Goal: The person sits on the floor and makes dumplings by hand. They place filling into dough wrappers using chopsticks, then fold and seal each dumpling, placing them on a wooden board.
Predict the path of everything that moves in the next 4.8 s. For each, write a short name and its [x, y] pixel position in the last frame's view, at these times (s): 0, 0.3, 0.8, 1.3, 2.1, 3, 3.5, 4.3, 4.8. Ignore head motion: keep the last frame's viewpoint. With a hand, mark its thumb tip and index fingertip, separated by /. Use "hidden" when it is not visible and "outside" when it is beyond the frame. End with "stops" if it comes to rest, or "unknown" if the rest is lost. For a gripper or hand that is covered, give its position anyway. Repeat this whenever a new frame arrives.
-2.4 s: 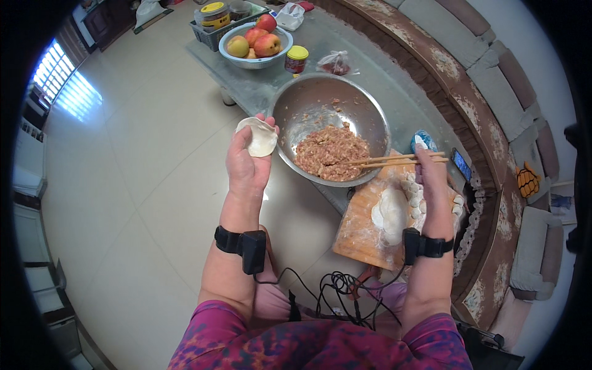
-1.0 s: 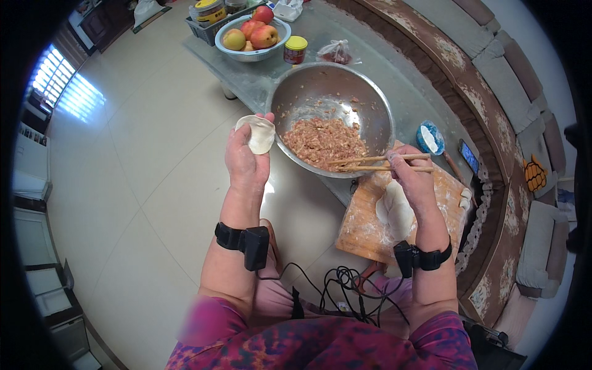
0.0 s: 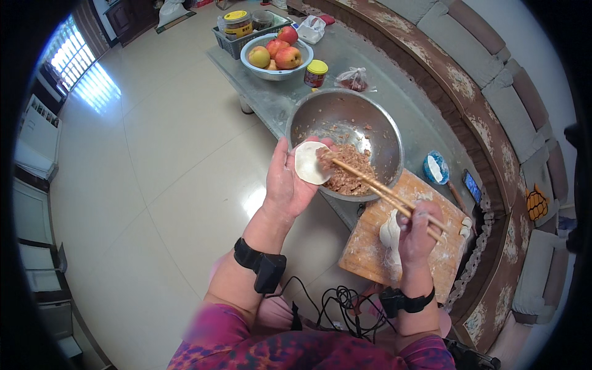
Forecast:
pair of wooden chopsticks: [387, 195] [357, 209] [365, 210] [381, 197] [381, 189] [390, 180] [371, 196] [374, 210] [406, 205]
round dumpling wrapper: [312, 163] [304, 161] [300, 163] [294, 161] [294, 150] [293, 151] [295, 156] [292, 162] [415, 228]
left hand: [283, 138]/[315, 137] [264, 138]/[307, 137] [263, 141]/[301, 139] [260, 141]/[295, 141] [264, 132]/[297, 134] [265, 136]/[294, 132] [256, 137]/[298, 133] [254, 142]/[292, 138] [374, 184]/[419, 184]
right hand: [419, 208]/[414, 210] [363, 233]/[369, 224] [369, 233]/[373, 227] [402, 219]/[400, 219] [395, 183]/[393, 188] [417, 189]/[414, 192] [381, 230]/[384, 222] [394, 241]/[393, 239] [421, 240]/[444, 229]

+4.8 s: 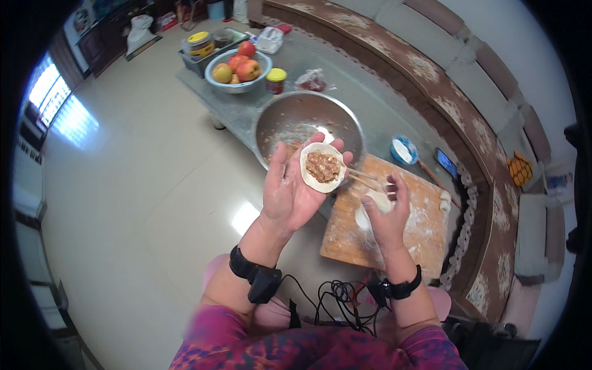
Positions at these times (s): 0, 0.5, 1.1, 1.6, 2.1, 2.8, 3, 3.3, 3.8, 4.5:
round dumpling wrapper: [323, 167] [490, 294] [506, 359] outside outside outside outside outside outside [493, 369]
left hand: [272, 137]/[318, 132] [494, 300]/[497, 268] [499, 366]/[519, 339] outside/[517, 360] unknown
right hand: [359, 193]/[378, 178] [485, 303]/[496, 304] [504, 362]/[509, 357] unknown

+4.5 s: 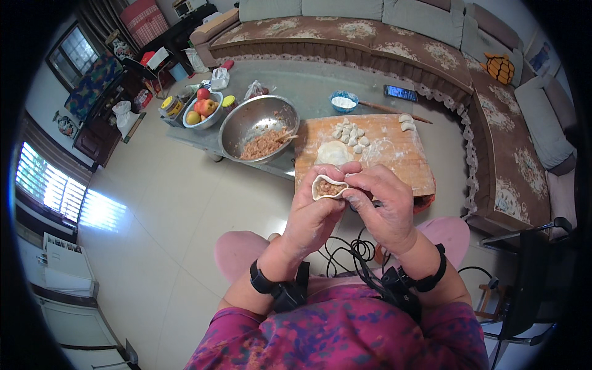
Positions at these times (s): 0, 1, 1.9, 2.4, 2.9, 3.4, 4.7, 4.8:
round dumpling wrapper: [329, 189] [340, 183] [334, 181] [335, 185] [333, 187] [332, 191] [324, 191] [320, 189]
left hand: [340, 205]/[337, 172] [343, 196]/[346, 164] [344, 192]/[347, 165] [343, 198]/[346, 164] [343, 199]/[349, 169] [344, 203]/[350, 170] [336, 202]/[320, 151] [336, 201]/[317, 148]
right hand: [348, 194]/[350, 182] [352, 182]/[354, 173] [346, 186]/[347, 176] [345, 193]/[341, 183] [347, 190]/[346, 181] [343, 195]/[341, 185] [328, 195]/[325, 177] [330, 191]/[327, 174]

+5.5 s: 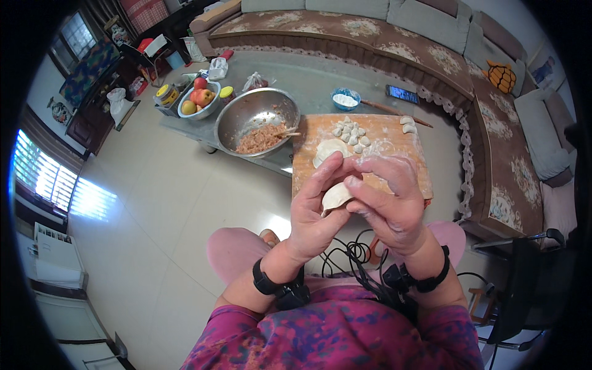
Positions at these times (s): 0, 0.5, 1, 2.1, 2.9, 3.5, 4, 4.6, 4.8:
round dumpling wrapper: [337, 197] [332, 186] [331, 179] [356, 183] [368, 191] [385, 179] [390, 147] [405, 127] [405, 125]
left hand: [351, 209]/[334, 152] [350, 198]/[333, 145] [348, 184]/[334, 145] [378, 190]/[376, 133] [374, 201]/[383, 196] [405, 182]/[405, 172] [363, 139]/[358, 118] [335, 123]/[335, 118] [336, 123]/[335, 118]
right hand: [359, 201]/[358, 194] [361, 190]/[367, 177] [364, 185]/[365, 180] [375, 183]/[383, 157] [376, 187]/[381, 163] [400, 170]/[414, 142] [391, 136]/[391, 127] [404, 115]/[402, 110] [403, 112]/[401, 107]

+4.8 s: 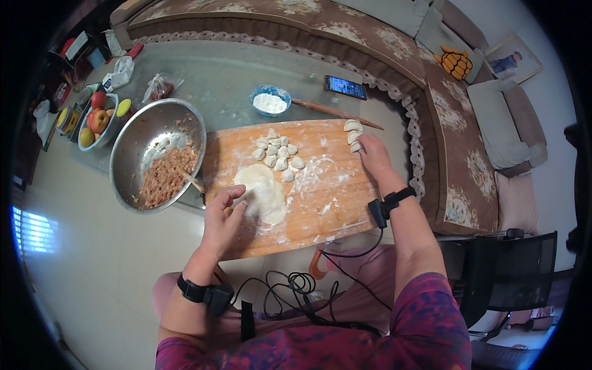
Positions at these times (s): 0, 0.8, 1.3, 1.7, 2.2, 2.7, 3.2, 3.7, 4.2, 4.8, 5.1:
pair of wooden chopsticks: [192, 181] [192, 181] [192, 181] [192, 181] [164, 178] [183, 168] [185, 167] [182, 182] [192, 177] [178, 221] [171, 244]
round dumpling wrapper: [356, 147] [350, 162] stops
round dumpling wrapper: [256, 183] [239, 194] [245, 217] [217, 221] [133, 233] [136, 234] [148, 230] [142, 234] [137, 225] [142, 214] [138, 218]
left hand: [242, 204]/[241, 192] [173, 248]/[173, 237] [179, 261]/[176, 247] [135, 276]/[133, 271] [76, 270]/[79, 256] [85, 268]/[84, 258] [95, 260]/[96, 249] [87, 267]/[88, 257] [79, 266]/[80, 255] [71, 266]/[76, 250] [69, 271]/[74, 257]
right hand: [360, 148]/[358, 140] [200, 237]/[200, 229] [195, 257]/[193, 252] [149, 241]/[145, 212] [89, 233]/[97, 230] [97, 221]/[105, 223] [102, 208]/[107, 213] [117, 215]/[121, 221] [120, 222]/[124, 227] [94, 295]/[98, 293] [101, 312]/[99, 311]

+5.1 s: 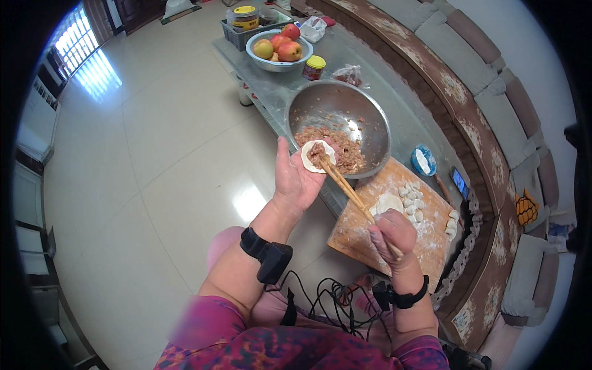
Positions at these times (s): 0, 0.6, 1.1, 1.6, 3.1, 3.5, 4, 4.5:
pair of wooden chopsticks: [359, 203] [360, 202] [369, 200] [381, 187] [374, 193] [380, 188] [390, 167] [390, 167]
round dumpling wrapper: [318, 156] [320, 155] [319, 155] [315, 156] [322, 161] [327, 164] [356, 173] [417, 212]
left hand: [282, 136]/[322, 136] [283, 136]/[321, 133] [283, 137]/[320, 134] [281, 138]/[316, 136] [290, 138]/[327, 142] [296, 138]/[333, 143] [328, 140]/[364, 153] [413, 196]/[426, 196]
right hand: [372, 226]/[377, 224] [368, 225]/[376, 222] [373, 228]/[383, 225] [385, 212]/[392, 208] [407, 200]/[403, 205] [413, 194]/[409, 200] [391, 177]/[391, 182] [417, 229]/[421, 224]

